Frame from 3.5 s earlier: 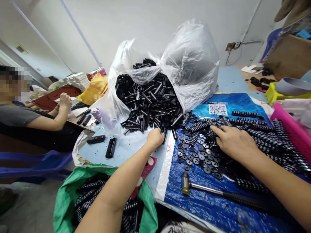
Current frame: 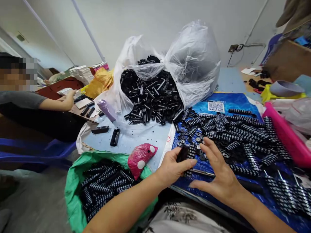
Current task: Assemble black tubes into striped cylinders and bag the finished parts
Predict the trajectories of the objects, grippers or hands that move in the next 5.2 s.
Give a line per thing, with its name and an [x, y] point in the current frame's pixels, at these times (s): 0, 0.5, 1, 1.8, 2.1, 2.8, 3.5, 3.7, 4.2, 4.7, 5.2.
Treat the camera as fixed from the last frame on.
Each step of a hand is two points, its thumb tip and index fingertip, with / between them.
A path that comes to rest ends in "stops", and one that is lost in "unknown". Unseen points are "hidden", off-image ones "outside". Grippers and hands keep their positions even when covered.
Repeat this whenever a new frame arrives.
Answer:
small mallet: [214, 175] [214, 175] [214, 175] [200, 164] [197, 173] [205, 176] [210, 173] stops
black tube: [183, 154] [189, 160] [189, 165] [173, 159] [174, 160] hidden hidden hidden hidden hidden hidden
striped cylinder: [191, 157] [193, 163] [193, 166] [170, 162] [169, 166] hidden hidden hidden hidden hidden hidden
black tube: hidden hidden hidden hidden hidden hidden [169, 125] [170, 142] [186, 145] [194, 152] [196, 157]
striped cylinder: hidden hidden hidden hidden hidden hidden [220, 123] [229, 145] [217, 159] [203, 152] [199, 162]
left hand: [199, 161]/[192, 161] [192, 149]/[193, 157] [195, 155]/[195, 161] [178, 165]/[173, 164] [179, 167]/[173, 162] [167, 138]/[172, 138] [173, 128]/[169, 133] [177, 136]/[173, 136] [193, 145]/[191, 152] [212, 158]/[205, 159] [201, 150]/[200, 155]
right hand: [190, 174]/[199, 144] [193, 178]/[201, 154] [194, 179]/[199, 153] [205, 171]/[200, 165] [201, 178]/[193, 170] [203, 175]/[202, 171] [218, 127]/[222, 123] [230, 135]/[221, 135] [219, 141]/[205, 145] [199, 171]/[212, 140] [193, 174]/[205, 149]

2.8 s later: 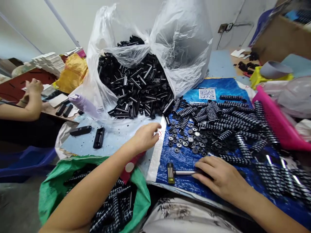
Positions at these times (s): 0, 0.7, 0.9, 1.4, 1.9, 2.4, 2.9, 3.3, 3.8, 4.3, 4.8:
small mallet: [199, 173] [204, 171] [204, 171] [204, 171] [204, 171] [204, 171] [204, 171] [200, 159] [184, 181] [196, 176] [203, 171]
black tube: hidden [158, 120] [160, 140] [178, 142] [187, 151] [189, 157] [176, 147] [168, 156] [169, 157] hidden hidden
striped cylinder: hidden [213, 113] [223, 137] [212, 156] [196, 150] [192, 162] [173, 153] [165, 160] [165, 161] hidden hidden
left hand: [157, 135]/[162, 134] [162, 123]/[159, 129] [167, 133]/[164, 133] [185, 143]/[184, 149] [208, 157]/[199, 156] [194, 148]/[193, 153] [180, 153]/[177, 151] [173, 163]/[168, 160] [174, 165]/[167, 159] [150, 142]/[150, 141] [154, 110]/[153, 113]
right hand: [197, 172]/[196, 168] [210, 117]/[215, 113] [225, 127]/[214, 127] [214, 136]/[198, 140] [193, 171]/[207, 136] [187, 175]/[200, 148] [194, 179]/[196, 157] [202, 167]/[196, 159] [188, 182]/[181, 176] [196, 177]/[195, 173] [217, 137]/[213, 134]

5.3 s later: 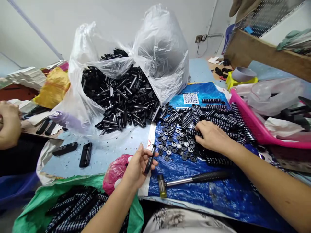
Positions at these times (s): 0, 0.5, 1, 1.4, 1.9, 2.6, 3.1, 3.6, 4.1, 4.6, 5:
small mallet: [192, 179] [192, 179] [192, 179] [192, 179] [192, 179] [192, 179] [191, 184] [178, 170] [182, 170] [188, 178] [191, 179]
black tube: [150, 160] [154, 159] [171, 157] [170, 156] [172, 160] [175, 174] [153, 165] [154, 167] [156, 165] hidden hidden
striped cylinder: hidden [196, 131] [197, 155] [198, 163] [182, 159] [179, 175] [149, 170] [151, 171] [152, 175] hidden hidden
left hand: [149, 147]/[151, 154] [161, 151]/[161, 151] [178, 156]/[178, 161] [174, 159]/[176, 164] [189, 166]/[185, 165] [178, 164]/[180, 164] [159, 168]/[157, 165] [160, 173]/[153, 170] [161, 173]/[154, 168] [137, 179]/[137, 172] [161, 113]/[159, 110]
right hand: [197, 133]/[197, 132] [194, 133]/[191, 128] [197, 144]/[190, 149] [200, 144]/[187, 146] [180, 176]/[188, 140] [178, 188]/[184, 164] [190, 184]/[185, 177] [181, 175]/[175, 168] [184, 176]/[177, 167] [186, 179]/[185, 176] [199, 152]/[196, 149]

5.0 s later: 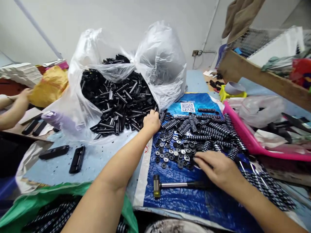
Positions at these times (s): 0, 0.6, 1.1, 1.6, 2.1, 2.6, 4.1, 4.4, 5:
small mallet: [189, 185] [189, 185] [189, 185] [189, 185] [189, 185] [189, 185] [186, 194] [189, 193] [189, 193]
black tube: [155, 110] [139, 139] [160, 167] [178, 168] [168, 167] [169, 181] hidden hidden hidden
striped cylinder: hidden [195, 136] [201, 167] [192, 167] [180, 177] [173, 182] hidden hidden hidden
black tube: hidden hidden hidden hidden hidden hidden hidden [148, 123] [138, 144]
striped cylinder: hidden hidden hidden hidden hidden hidden hidden [184, 128] [186, 150]
left hand: [160, 120]/[158, 116] [138, 142]/[140, 140] [160, 162]/[156, 159] [196, 174]/[187, 170] [171, 160]/[177, 169] [175, 174]/[175, 170] [135, 180]/[137, 177] [147, 126]/[148, 126] [139, 136]/[141, 138]
right hand: [197, 160]/[194, 157] [200, 140]/[199, 138] [202, 152]/[190, 156] [196, 154]/[183, 155] [178, 193]/[187, 160] [172, 199]/[178, 168] [186, 188]/[183, 183] [187, 135]/[182, 134] [186, 145]/[178, 140]

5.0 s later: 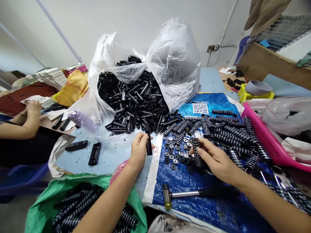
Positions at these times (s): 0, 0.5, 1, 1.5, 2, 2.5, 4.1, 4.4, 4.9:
small mallet: [199, 193] [199, 193] [199, 193] [199, 193] [199, 193] [186, 184] hidden [201, 192] [201, 192]
black tube: [149, 143] [171, 161] [178, 170] [181, 178] [161, 172] [159, 171] hidden hidden hidden
striped cylinder: [197, 153] [199, 174] [186, 175] [185, 180] [157, 176] [156, 179] hidden hidden hidden
handful of black tubes: hidden hidden hidden hidden hidden hidden [145, 119] [146, 129] [144, 135]
left hand: [150, 135]/[151, 137] [181, 162]/[180, 166] [191, 173]/[187, 175] [187, 170]/[187, 168] [165, 176]/[163, 172] [167, 180]/[160, 173] [155, 118]/[154, 118] [148, 126]/[148, 129] [147, 135]/[149, 136]
right hand: [197, 147]/[189, 141] [200, 154]/[187, 157] [185, 193]/[190, 163] [184, 193]/[191, 170] [200, 195]/[194, 189] [188, 188]/[179, 179] unknown

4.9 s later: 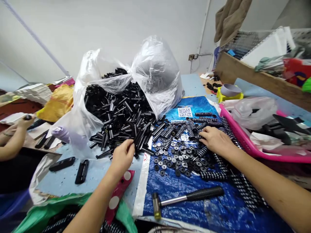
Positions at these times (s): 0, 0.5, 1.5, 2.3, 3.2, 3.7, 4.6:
small mallet: [187, 197] [187, 197] [187, 197] [187, 197] [186, 187] [165, 208] [191, 204]
black tube: [135, 150] [153, 163] [167, 164] [168, 169] [155, 181] [156, 182] hidden
striped cylinder: hidden [202, 136] [192, 179] [174, 186] [151, 186] [153, 188] hidden
left hand: [134, 146]/[137, 146] [149, 168]/[151, 169] [171, 172]/[170, 166] [166, 170]/[172, 183] [157, 189]/[155, 184] [161, 192]/[154, 185] [151, 152]/[150, 155]
right hand: [200, 137]/[200, 139] [199, 137]/[199, 137] [190, 159]/[180, 163] [172, 200]/[178, 168] [188, 195]/[181, 187] [171, 210]/[162, 204] [185, 152]/[184, 149]

